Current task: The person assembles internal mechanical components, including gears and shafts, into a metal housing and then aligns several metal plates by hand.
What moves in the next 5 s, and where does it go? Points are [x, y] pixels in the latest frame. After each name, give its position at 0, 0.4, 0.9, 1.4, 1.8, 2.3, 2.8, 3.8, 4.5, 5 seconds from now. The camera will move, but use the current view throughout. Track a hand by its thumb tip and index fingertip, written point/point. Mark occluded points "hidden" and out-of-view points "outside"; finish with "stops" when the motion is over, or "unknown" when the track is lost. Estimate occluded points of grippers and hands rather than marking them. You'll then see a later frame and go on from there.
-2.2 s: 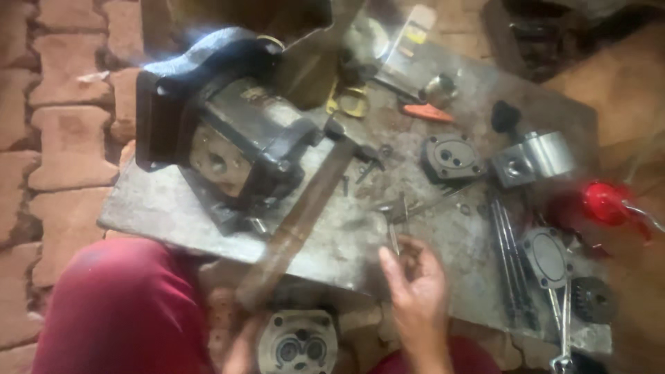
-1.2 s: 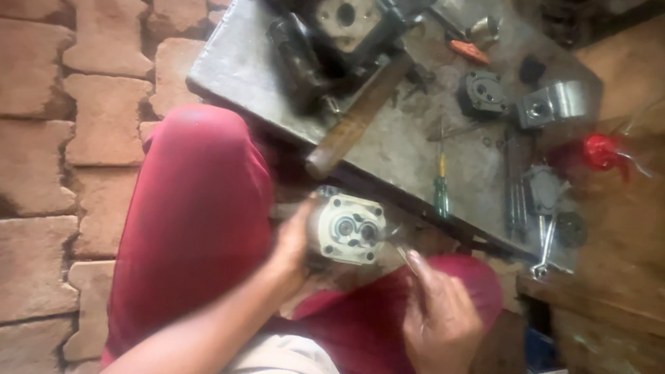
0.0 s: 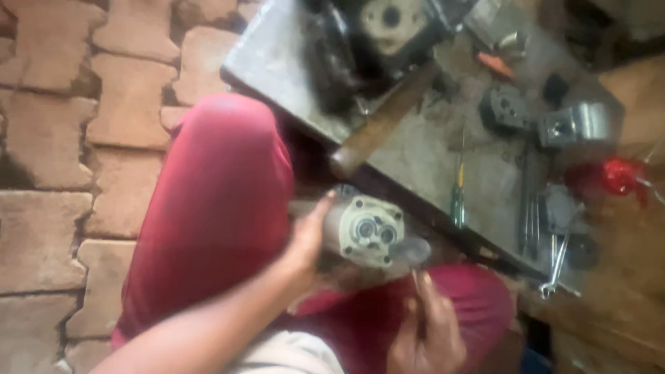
steel engine valve: [415, 270] [411, 262] [383, 246] [437, 271] [392, 258] [395, 265] [390, 262] [384, 253] [397, 243] [390, 257]
right hand: [419, 296]/[426, 276] [393, 294]/[400, 267] [392, 279]/[396, 251] [427, 296]/[445, 278] [398, 295]/[405, 268] [397, 300]/[408, 279] [394, 296]/[403, 271] [391, 292]/[397, 271] [403, 280]/[411, 254] [396, 295]/[404, 272]

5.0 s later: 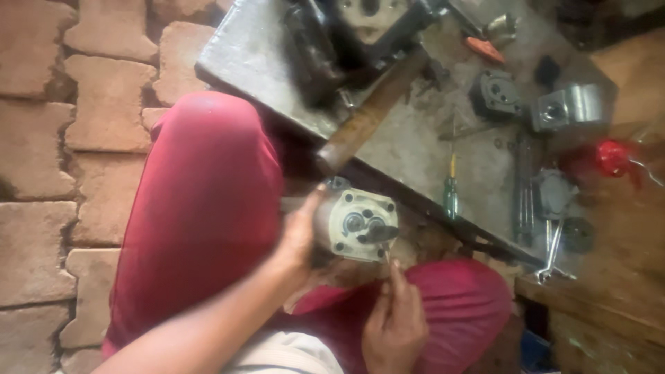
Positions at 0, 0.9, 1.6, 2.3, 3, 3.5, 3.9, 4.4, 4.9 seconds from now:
silver gear pump housing: [361, 224] [363, 225] [361, 224] [363, 224] [362, 224] [356, 222] [350, 227] [358, 224] [385, 224]
steel engine valve: [386, 251] [374, 258] [399, 256] [382, 255] [375, 256] [425, 197] [414, 145] [443, 147] [443, 147]
left hand: [322, 186]/[343, 203] [320, 186]/[340, 201] [320, 187]/[342, 203] [319, 182]/[344, 197] [319, 181]/[342, 200] [316, 185]/[344, 200] [314, 189]/[338, 199] [317, 187]/[348, 199] [342, 192]/[371, 204]
right hand: [392, 289]/[400, 267] [373, 291]/[384, 270] [391, 287]/[404, 270] [392, 288]/[400, 266] [386, 289]/[394, 269] [425, 227]/[435, 207] [417, 174]/[424, 153] [362, 230]/[397, 194] [357, 260]/[442, 212]

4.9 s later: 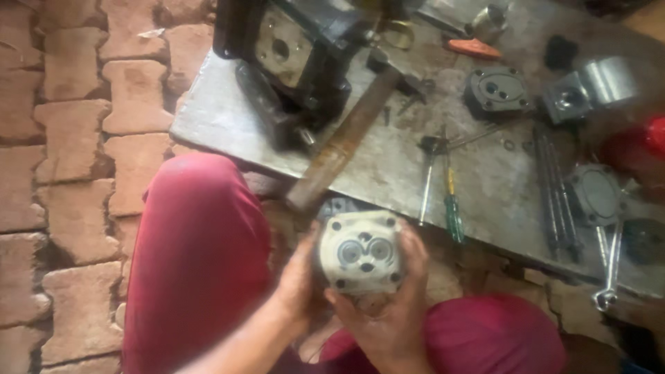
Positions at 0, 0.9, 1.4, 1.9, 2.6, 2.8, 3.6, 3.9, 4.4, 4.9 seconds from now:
silver gear pump housing: [361, 251] [387, 196] [396, 185] [392, 183] [400, 179] stops
left hand: [317, 223]/[358, 229] [342, 220]/[354, 224] [368, 236]/[366, 228] [360, 239]/[347, 221] [382, 229]/[385, 139] [387, 230]/[408, 134] [387, 242]/[416, 161] [393, 234]/[415, 161] [390, 235]/[415, 160] [384, 239]/[416, 160]
right hand: [325, 295]/[405, 233] [369, 234]/[413, 156] [390, 229]/[437, 145] [389, 223]/[428, 149] [383, 216]/[423, 157] [383, 216]/[423, 157] [392, 229]/[441, 161] [393, 225]/[438, 161] [393, 221]/[417, 194] [392, 221]/[410, 203]

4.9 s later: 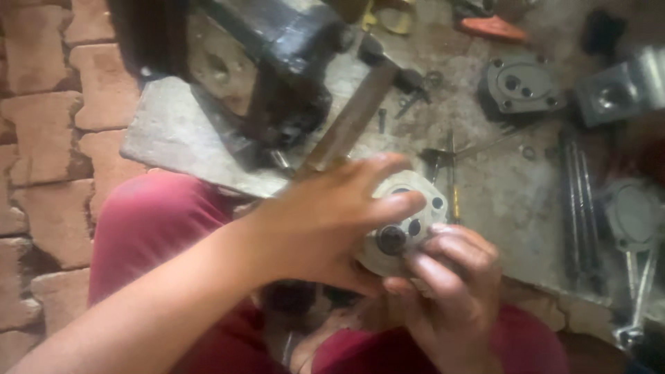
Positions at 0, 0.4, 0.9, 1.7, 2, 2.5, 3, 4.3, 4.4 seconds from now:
silver gear pump housing: [401, 226] [402, 227] [400, 225] [400, 228] [394, 223] [388, 225] stops
dark green rag: [345, 285] [345, 285] [345, 285] [345, 285] [345, 285] [345, 285] [345, 285] [355, 276] [355, 327]
left hand: [375, 295]/[419, 202] [377, 289]/[417, 204] [381, 289]/[406, 176] [379, 293]/[403, 178] [381, 292]/[397, 171] [374, 302]/[406, 154] [360, 320]/[379, 130] [313, 310]/[289, 251] [328, 315]/[305, 249]
right hand: [385, 273]/[409, 258] [384, 273]/[406, 260] [407, 286]/[435, 256] [376, 289]/[397, 269] [383, 285]/[424, 262] [442, 255]/[466, 237] [499, 241]/[520, 222] [361, 295]/[371, 267] [388, 349]/[390, 308]

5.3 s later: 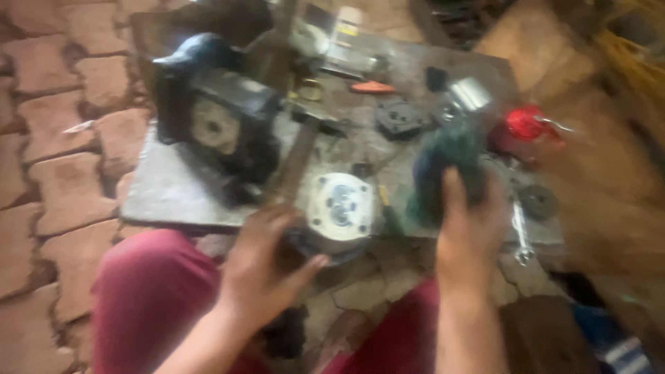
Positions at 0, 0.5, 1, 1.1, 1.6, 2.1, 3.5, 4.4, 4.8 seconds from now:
dark green rag: [447, 171] [304, 307] [215, 309] [226, 301] [277, 311] [314, 297] hidden hidden hidden
left hand: [322, 257]/[295, 212] [289, 292]/[297, 273] [176, 258]/[210, 266] [185, 261]/[212, 258] [215, 250]/[240, 228] [262, 235]/[235, 163] [320, 225]/[304, 178] [302, 215]/[289, 183] [309, 212]/[295, 182]
right hand: [448, 177]/[454, 166] [308, 318]/[309, 303] [249, 330]/[258, 332] [231, 341]/[230, 327] [284, 327]/[286, 302] [324, 333]/[321, 292] [307, 304]/[296, 278] [387, 131]/[422, 98] [378, 137]/[419, 101]

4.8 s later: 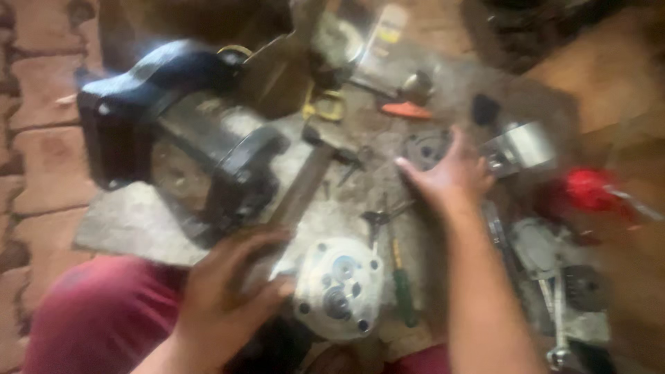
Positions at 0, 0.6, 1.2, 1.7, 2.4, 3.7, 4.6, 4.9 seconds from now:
grey metal plate with oval seal and two center holes: [429, 151] [426, 147] [449, 142] [393, 304] [329, 314] [335, 338] [274, 336] [272, 354]
left hand: [290, 284]/[279, 238] [295, 273]/[288, 233] [279, 273]/[280, 236] [342, 272]/[388, 250] [290, 308]/[332, 271] [309, 327]/[340, 284] [224, 269]/[297, 244] [217, 282]/[313, 248]
right hand: [397, 166]/[458, 129] [400, 160]/[454, 134] [410, 162]/[473, 136] [346, 342]/[458, 287] outside/[410, 290] [375, 350]/[377, 286] outside/[265, 373] outside/[323, 356]

